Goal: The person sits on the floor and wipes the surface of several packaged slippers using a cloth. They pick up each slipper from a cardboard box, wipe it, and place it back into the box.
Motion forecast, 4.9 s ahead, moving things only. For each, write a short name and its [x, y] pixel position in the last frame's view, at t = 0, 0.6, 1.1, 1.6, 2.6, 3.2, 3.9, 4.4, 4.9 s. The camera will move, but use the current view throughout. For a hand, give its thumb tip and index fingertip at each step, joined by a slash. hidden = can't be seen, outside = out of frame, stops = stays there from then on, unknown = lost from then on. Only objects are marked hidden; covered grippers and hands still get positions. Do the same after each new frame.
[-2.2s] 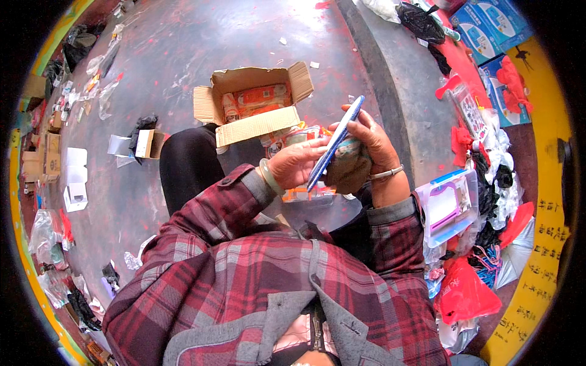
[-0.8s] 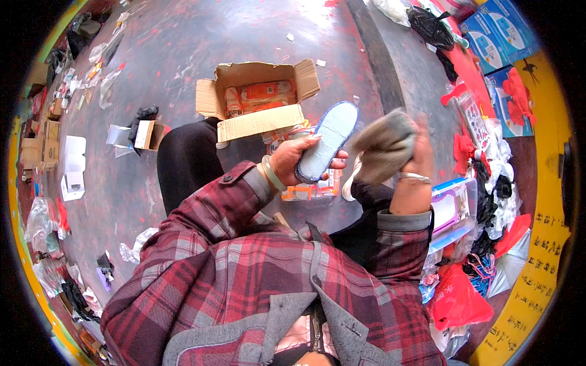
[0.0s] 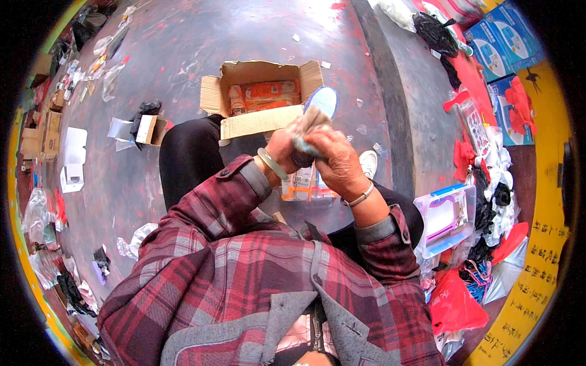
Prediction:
beige cloth with blue stripes: [309, 131] [386, 118] [355, 113] [296, 162] [299, 160] [299, 161] [297, 161] [313, 199] [320, 204]
blue-edged insole: [316, 117] [323, 126] [328, 140] [286, 104] [246, 91] [238, 102] [230, 101] [237, 103] [237, 103]
left hand: [302, 116]/[324, 118] [313, 122]/[326, 118] [323, 136]/[335, 131] [280, 100]/[286, 94] [248, 101]/[246, 100] [247, 111]/[244, 112] [244, 111]/[244, 111] [316, 109]/[315, 106] [281, 134]/[284, 125]
right hand: [322, 157]/[311, 140] [411, 124]/[410, 107] [363, 117]/[360, 93] [317, 180]/[296, 167] [312, 169]/[303, 148] [319, 168]/[300, 148] [318, 171]/[301, 153] [328, 203]/[315, 199] [332, 208]/[326, 201]

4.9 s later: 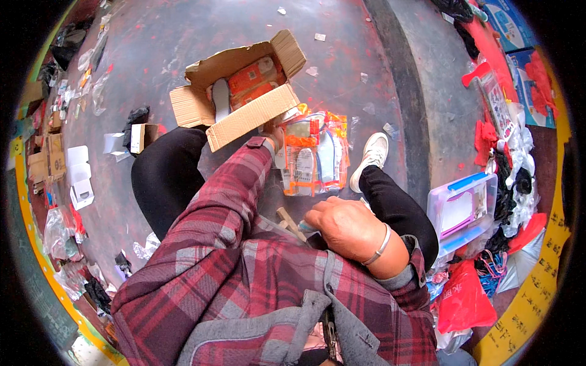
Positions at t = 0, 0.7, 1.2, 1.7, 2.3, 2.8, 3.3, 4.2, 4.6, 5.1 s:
beige cloth with blue stripes: [309, 225] [305, 221] [385, 132] [298, 127] [302, 209] [310, 178] [365, 131] [272, 180] [264, 180] [261, 177]
orange insole packet: [286, 119] [313, 136] [316, 168] [292, 152] [252, 103] [250, 118] [279, 145] [224, 88] [224, 95] [218, 92]
left hand: [278, 122]/[281, 110] [306, 135]/[305, 125] [294, 159]/[317, 127] [282, 140]/[300, 101] [241, 104]/[242, 63] [257, 100]/[268, 81] [276, 113]/[312, 110] [220, 81]/[223, 75] [215, 89]/[222, 86] [215, 90]/[210, 86]
right hand: [324, 229]/[317, 221] [327, 228]/[305, 216] [404, 133]/[408, 98] [314, 157]/[295, 129] [292, 170]/[288, 162] [302, 163]/[313, 162] [405, 114]/[394, 95] [294, 183]/[280, 162] [278, 191]/[267, 169] [274, 186]/[262, 166]

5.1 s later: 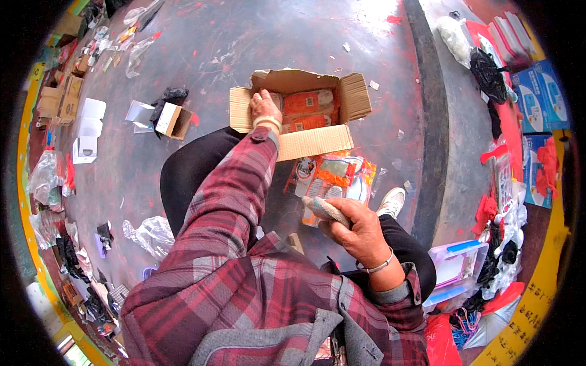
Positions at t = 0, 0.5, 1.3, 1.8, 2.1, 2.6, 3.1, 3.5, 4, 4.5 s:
beige cloth with blue stripes: [323, 211] [329, 213] [328, 212] [327, 209] [333, 211] [320, 256] [329, 258] [338, 244] [346, 240] [447, 205]
orange insole packet: [301, 174] [301, 174] [301, 174] [301, 174] [301, 174] [301, 174] [301, 174] [307, 168] [312, 173] [394, 315]
left hand: [268, 102]/[264, 96] [279, 130]/[268, 116] [268, 136]/[267, 132] [281, 122]/[276, 113] [278, 129]/[278, 125] [336, 116]/[331, 118] [304, 177]/[299, 162] [309, 173]/[307, 152] [307, 166]/[305, 155] [369, 195]/[379, 191]
right hand: [333, 223]/[328, 203] [340, 226]/[332, 206] [338, 225]/[332, 205] [340, 226]/[333, 204] [344, 228]/[338, 207] [335, 260]/[328, 253] [341, 263]/[340, 257] [348, 256]/[342, 242] [361, 248]/[352, 237] [475, 215]/[472, 192]

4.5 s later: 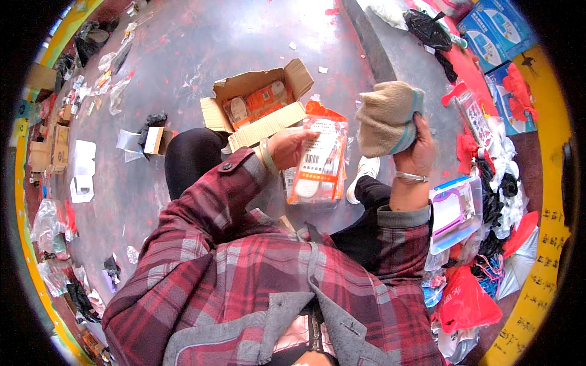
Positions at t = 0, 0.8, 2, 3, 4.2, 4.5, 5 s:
beige cloth with blue stripes: [388, 117] [290, 103] [351, 147] [283, 121] [281, 153] [283, 156] [294, 154]
orange insole packet: [320, 154] [281, 130] [250, 99] [264, 109] [234, 106] stops
left hand: [317, 133]/[329, 132] [287, 101]/[308, 99] [253, 85]/[279, 77] [263, 92]/[296, 91] [228, 109]/[227, 112] [242, 114]/[239, 112] [246, 118]/[240, 113]
right hand: [418, 114]/[407, 98] [302, 132]/[291, 109] [308, 142]/[310, 125] [287, 138]/[278, 118] [290, 165]/[276, 146] [295, 168]/[280, 147] [307, 164]/[295, 145]

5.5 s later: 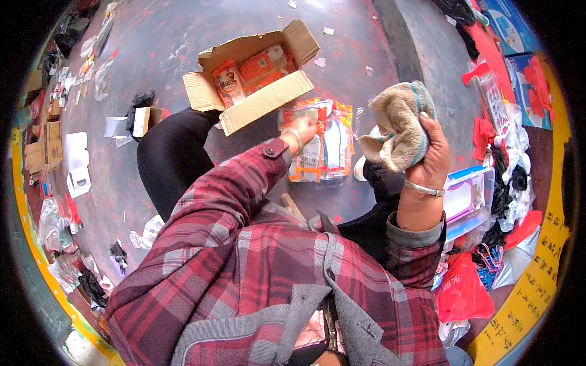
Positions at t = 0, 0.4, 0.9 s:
beige cloth with blue stripes: [398, 126] [399, 137] [386, 132]
left hand: [313, 125]/[311, 123] [299, 165]/[292, 167] [306, 151]/[303, 151]
right hand: [427, 113]/[419, 102] [424, 124]/[415, 108] [411, 117]/[402, 101]

